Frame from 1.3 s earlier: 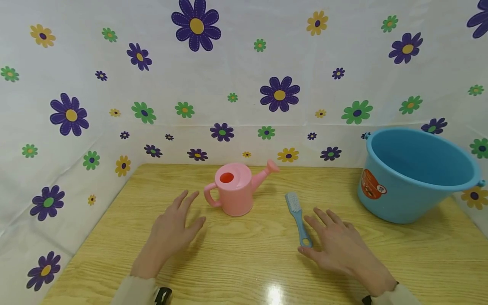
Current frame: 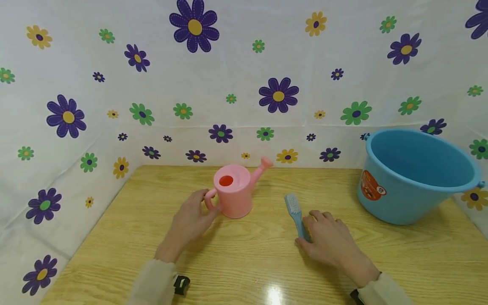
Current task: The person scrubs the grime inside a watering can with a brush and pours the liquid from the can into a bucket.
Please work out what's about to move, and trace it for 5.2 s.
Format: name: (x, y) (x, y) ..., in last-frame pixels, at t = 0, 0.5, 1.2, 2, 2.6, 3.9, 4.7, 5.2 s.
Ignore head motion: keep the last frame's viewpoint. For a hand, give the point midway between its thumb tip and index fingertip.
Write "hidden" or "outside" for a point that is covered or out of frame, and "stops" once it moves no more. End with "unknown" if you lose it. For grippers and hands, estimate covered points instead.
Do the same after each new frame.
blue scrub brush: (298, 220) (298, 220) (298, 220) (299, 221) (301, 220) (300, 221) (309, 217) (313, 211)
left hand: (211, 196) (220, 203) (225, 201) (226, 202) (225, 193) (228, 202) stops
right hand: (290, 226) (292, 229) (290, 229) (290, 231) (298, 232) (299, 232) (308, 223) (311, 218)

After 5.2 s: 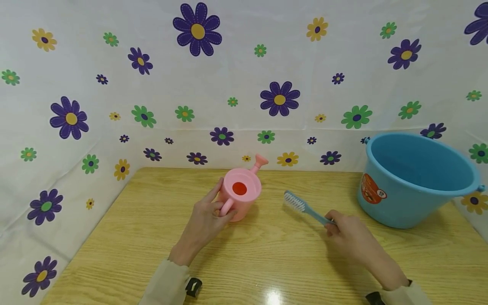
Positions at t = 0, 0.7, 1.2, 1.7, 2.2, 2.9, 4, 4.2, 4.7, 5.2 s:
pink watering can: (240, 195) (244, 194) (247, 194) (251, 195) (253, 197) (253, 199) (254, 200) stops
blue scrub brush: (313, 213) (308, 204) (303, 196) (300, 199) (296, 199) (293, 198) (291, 198) (290, 198) (286, 199) (282, 200)
left hand: (227, 206) (230, 210) (232, 214) (234, 216) (236, 219) (237, 220) (238, 221) (242, 216) (238, 221) (239, 221)
right hand: (311, 221) (310, 211) (308, 202) (307, 202) (300, 201) (296, 199) (294, 196) (293, 196) (285, 199) (281, 198)

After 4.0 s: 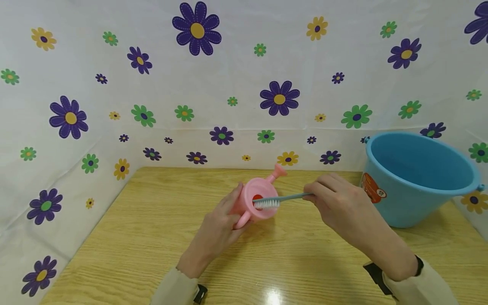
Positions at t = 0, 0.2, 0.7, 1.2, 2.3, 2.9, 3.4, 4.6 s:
blue scrub brush: (291, 197) (290, 197) (286, 199) (282, 199) (270, 209) (272, 210) (275, 209) (268, 210)
right hand: (293, 196) (293, 196) (285, 199) (280, 197) (263, 208) (271, 205) (275, 205) (264, 208)

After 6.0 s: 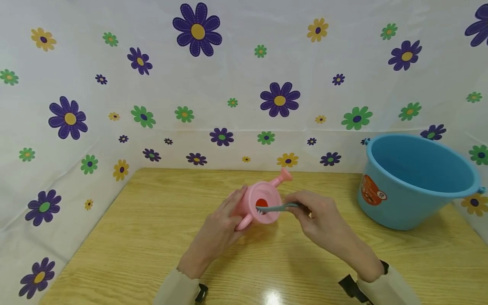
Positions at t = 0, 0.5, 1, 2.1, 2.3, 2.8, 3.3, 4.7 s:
left hand: (236, 225) (238, 224) (239, 224) (245, 217) stops

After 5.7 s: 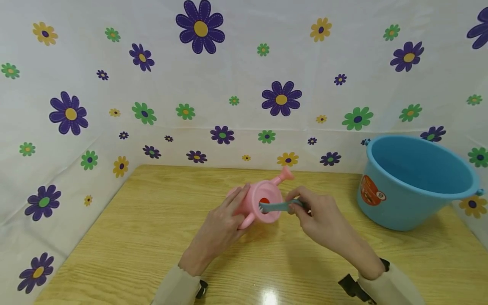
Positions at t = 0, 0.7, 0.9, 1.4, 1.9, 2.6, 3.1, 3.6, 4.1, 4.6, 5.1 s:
right hand: (278, 203) (271, 205) (269, 207) (268, 205) (276, 203) (275, 202) (264, 206) (263, 205) (276, 200) stops

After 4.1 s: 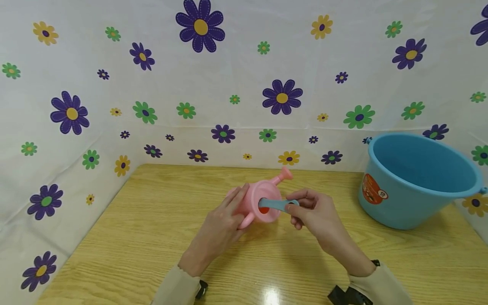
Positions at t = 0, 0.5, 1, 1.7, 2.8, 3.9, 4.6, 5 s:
blue scrub brush: (271, 203) (272, 205) (269, 204) (267, 206) (266, 211) stops
right hand: (276, 199) (278, 201) (276, 200) (270, 201) (267, 211) (261, 215) (268, 216) (265, 217)

